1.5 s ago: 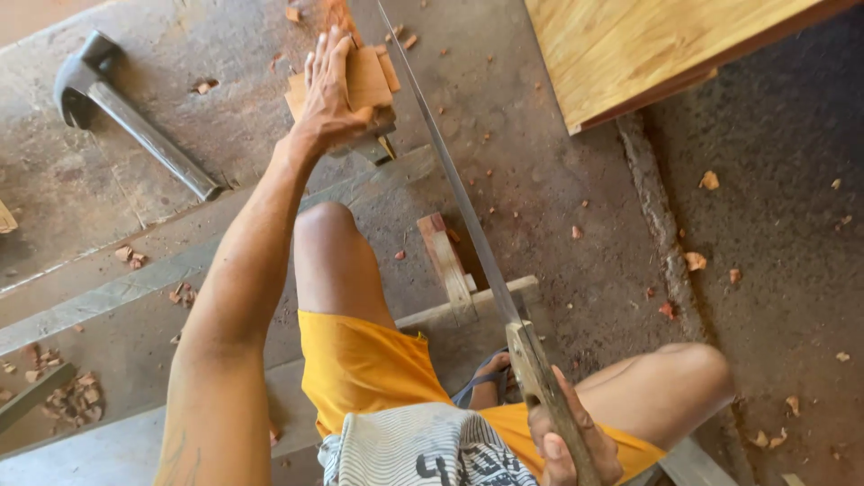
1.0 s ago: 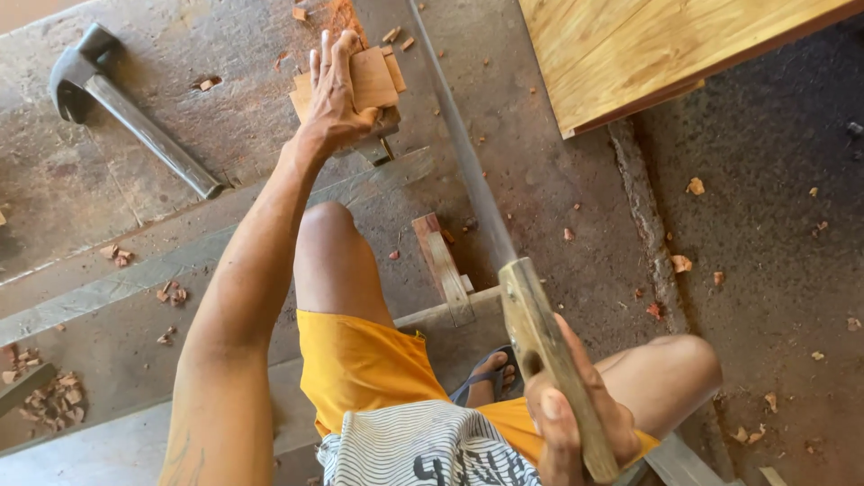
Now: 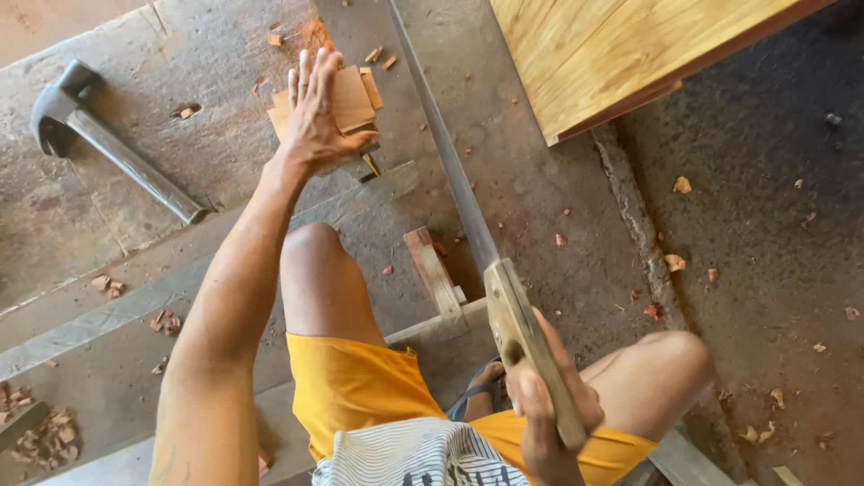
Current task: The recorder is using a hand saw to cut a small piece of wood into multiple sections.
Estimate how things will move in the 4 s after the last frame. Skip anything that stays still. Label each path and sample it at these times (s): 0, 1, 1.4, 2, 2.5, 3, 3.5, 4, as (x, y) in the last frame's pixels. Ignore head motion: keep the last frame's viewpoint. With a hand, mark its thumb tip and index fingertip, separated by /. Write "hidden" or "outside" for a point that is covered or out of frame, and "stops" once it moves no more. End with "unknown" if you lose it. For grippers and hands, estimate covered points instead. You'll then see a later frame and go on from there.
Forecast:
hand saw with wooden handle: (483, 246) (533, 256) (578, 211) (596, 185) (593, 184) (590, 184) (576, 181) (582, 181)
tan notched wood block: (328, 105) (384, 198) (427, 177) (427, 191) (412, 195) (366, 209) (411, 170) (409, 165)
left hand: (370, 140)/(334, 53) (383, 165)/(430, 137) (486, 178)/(416, 104) (462, 183)/(441, 126) (436, 188)/(435, 121) (333, 154)/(425, 138) (405, 141)/(405, 108) (406, 145)/(412, 117)
right hand: (532, 371)/(545, 316) (570, 310)/(596, 252) (635, 240)/(648, 180) (640, 190)/(642, 136) (633, 188)/(636, 132) (628, 187)/(628, 130) (613, 182)/(612, 127) (621, 181)/(623, 128)

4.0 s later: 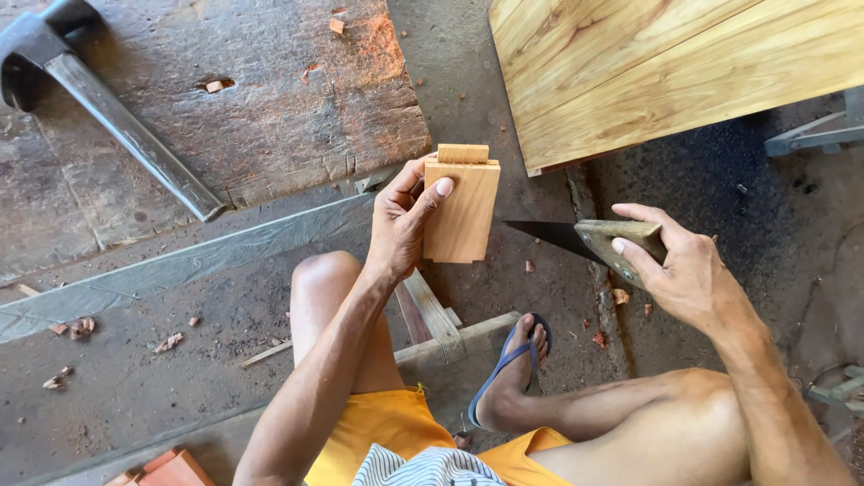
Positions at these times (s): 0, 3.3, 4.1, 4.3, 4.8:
hand saw with wooden handle: (585, 240) (587, 290) (506, 316) (505, 316) (541, 300)
tan notched wood block: (460, 205) outside stops
reddish-pink wood block: hidden outside (340, 155) (321, 152) (317, 131)
left hand: (447, 185)/(448, 159) outside (324, 198)/(303, 158) (310, 177)/(309, 141) (326, 112)/(315, 78)
right hand: (620, 245)/(622, 203) (643, 298)/(659, 282) (540, 332)/(546, 307) (525, 332)/(531, 307) (566, 364)/(585, 325)

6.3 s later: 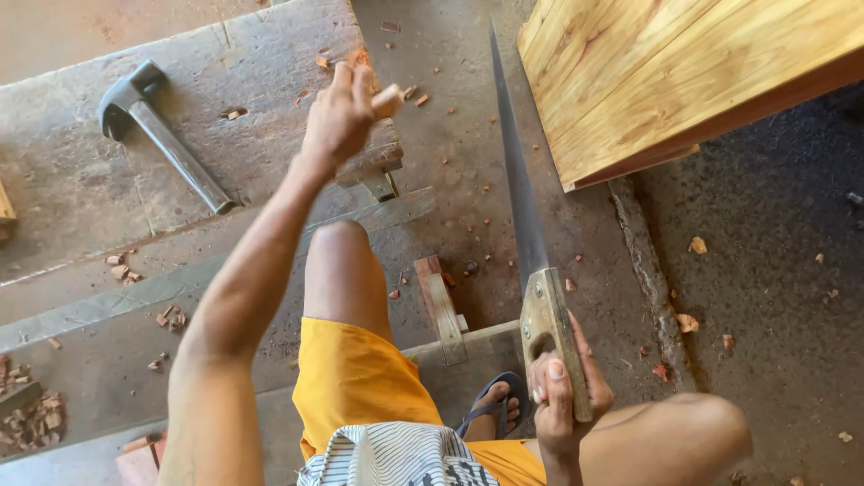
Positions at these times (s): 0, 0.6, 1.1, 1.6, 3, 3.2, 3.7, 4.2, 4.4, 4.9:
hand saw with wooden handle: (533, 250) (507, 252) (582, 268) (552, 288) (440, 167) (438, 170) (437, 174) (450, 218) (455, 234) (452, 232)
reddish-pink wood block: (362, 105) (372, 95) (418, 158) (371, 143) (364, 121) stops
left hand: (367, 72)/(365, 85) (350, 62)/(368, 69) (401, 124)/(450, 131) (388, 107)/(377, 97) (395, 84)/(384, 90) (395, 81)/(384, 87) (395, 81)/(385, 85) (396, 83)/(385, 90) stops
right hand: (556, 356)/(567, 311) (551, 369)/(557, 323) (611, 398)/(623, 352) (585, 400)/(595, 353) (465, 241)/(473, 207) (463, 244)/(471, 210) (460, 248)/(471, 214) (479, 300)/(487, 264) (489, 323)/(496, 286) (486, 329)/(491, 298)

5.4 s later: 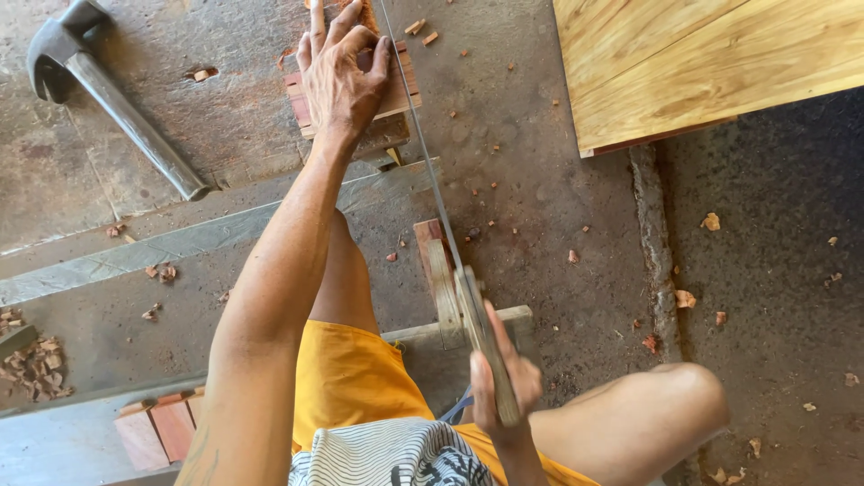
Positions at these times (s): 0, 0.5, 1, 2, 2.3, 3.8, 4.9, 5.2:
hand saw with wooden handle: (451, 243) (429, 145) (445, 208) (435, 162) (446, 220) (466, 298) (452, 270) (429, 164)
left hand: (388, 43)/(377, 52) (387, 47)/(377, 55) (385, 47)/(375, 52) (370, 44)/(355, 48) (363, 39)/(353, 55) (362, 46)/(353, 57) stops
right hand: (484, 358)/(494, 317) (457, 253)/(471, 208) (476, 313)/(489, 268) (458, 254)/(472, 210) (472, 326)/(485, 284) (500, 425)/(515, 380) (483, 386)/(496, 343) (447, 246)/(458, 203)

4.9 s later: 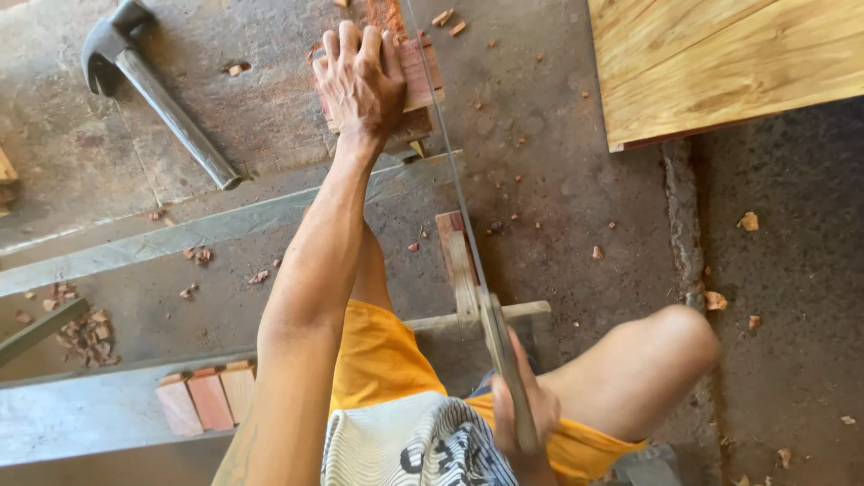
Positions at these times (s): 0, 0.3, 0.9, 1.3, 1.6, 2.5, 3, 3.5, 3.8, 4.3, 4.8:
hand saw with wooden handle: (475, 259) (455, 152) (460, 177) (491, 298) (449, 121) (493, 305) (470, 237) (446, 129) (480, 276) (481, 279) (461, 182)
right hand: (502, 376)/(517, 334) (470, 235)/(483, 193) (479, 267)/(492, 225) (519, 413)/(534, 372) (467, 224)/(483, 180) (513, 433)/(527, 393) (490, 344)/(507, 305) (467, 229)/(481, 188) (501, 375)/(517, 340) (505, 390)/(522, 347) (478, 275)/(492, 233)

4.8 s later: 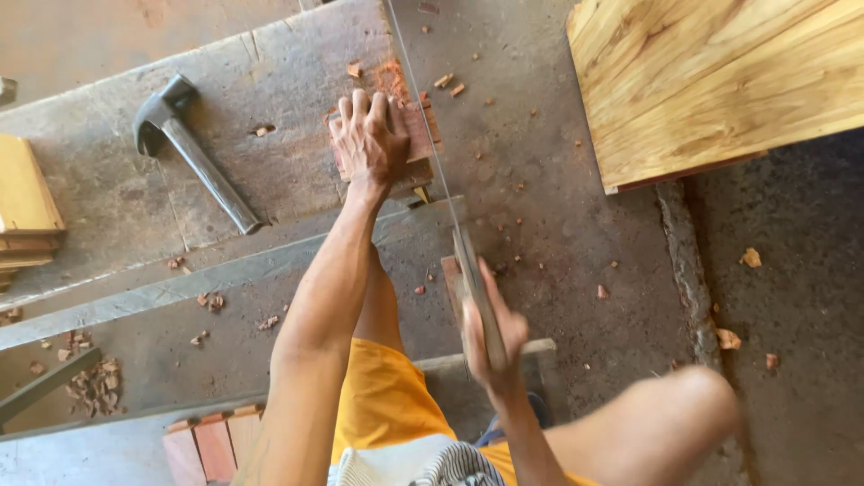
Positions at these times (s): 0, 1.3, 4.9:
hand saw with wooden handle: (455, 221) (473, 268) (463, 141)
reddish-pink wood block: (386, 138) (388, 134) (399, 154)
left hand: (394, 99)/(385, 108) (394, 97)/(387, 105) outside
right hand: (473, 307)/(485, 267) (490, 358)/(503, 317) (490, 210)/(493, 173)

